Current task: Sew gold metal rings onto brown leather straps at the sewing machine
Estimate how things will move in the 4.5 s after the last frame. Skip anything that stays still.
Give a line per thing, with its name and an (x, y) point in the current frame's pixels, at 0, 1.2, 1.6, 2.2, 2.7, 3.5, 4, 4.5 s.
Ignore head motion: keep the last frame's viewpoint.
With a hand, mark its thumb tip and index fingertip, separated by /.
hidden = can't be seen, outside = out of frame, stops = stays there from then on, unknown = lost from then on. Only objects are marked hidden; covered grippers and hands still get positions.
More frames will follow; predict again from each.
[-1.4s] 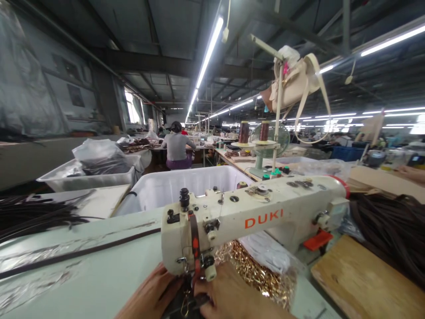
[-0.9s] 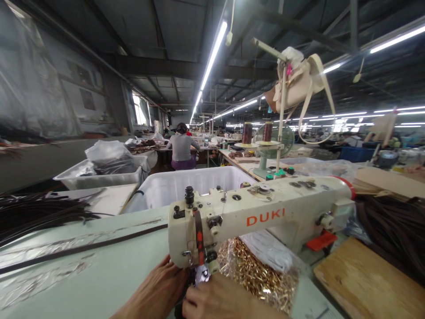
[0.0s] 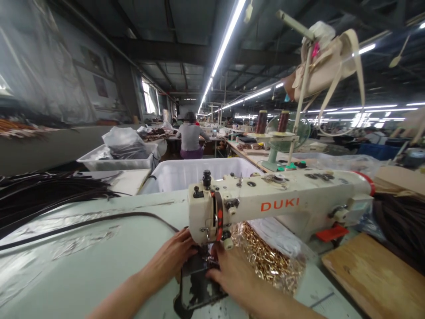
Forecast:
brown leather strap with gold clasp: (100, 220) (101, 284) (129, 274) (129, 273) (128, 274) (131, 273) (207, 313) (207, 302)
left hand: (197, 250)/(208, 243) (198, 261)/(202, 257) (200, 259)/(201, 254) (198, 256)/(201, 252) (199, 255)/(200, 251) (200, 253)/(200, 248) (204, 284)/(207, 283) unknown
right hand: (211, 273)/(212, 258) (224, 250)/(221, 249) (220, 251)/(222, 252) (220, 250)/(222, 253) (222, 250)/(222, 253) (222, 251)/(221, 251) (212, 254)/(217, 245) (214, 264)/(209, 257)

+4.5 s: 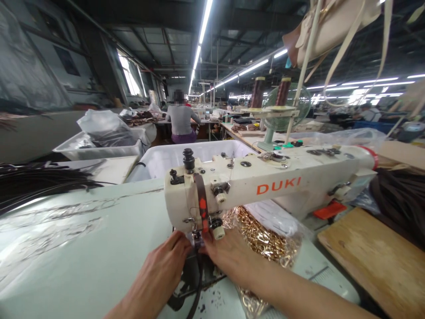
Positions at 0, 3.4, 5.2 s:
brown leather strap with gold clasp: (199, 285) (200, 261) (200, 264)
right hand: (205, 248)/(201, 241) (233, 236)/(234, 238) (226, 240)/(222, 239)

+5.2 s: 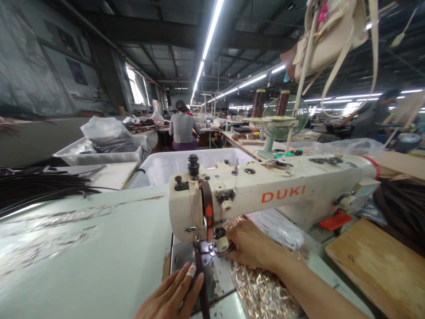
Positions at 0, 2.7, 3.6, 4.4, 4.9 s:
brown leather strap with gold clasp: (201, 279) (202, 281) (201, 275) (197, 252) (196, 251)
left hand: outside/(204, 278) outside/(202, 281) (203, 296)/(202, 279) (194, 251)/(200, 243) (193, 251)/(200, 243)
right hand: (229, 252)/(225, 251) (220, 259)/(226, 251) (219, 260)/(229, 251) (221, 258)/(228, 251) (217, 263)/(230, 253)

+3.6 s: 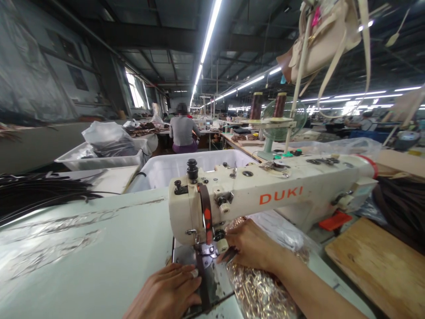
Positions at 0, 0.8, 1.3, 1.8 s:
brown leather strap with gold clasp: (202, 277) (198, 254) (197, 253) (195, 253)
left hand: (204, 298)/(203, 281) (195, 253)/(201, 245) (194, 253)/(200, 245) (190, 253)/(196, 253)

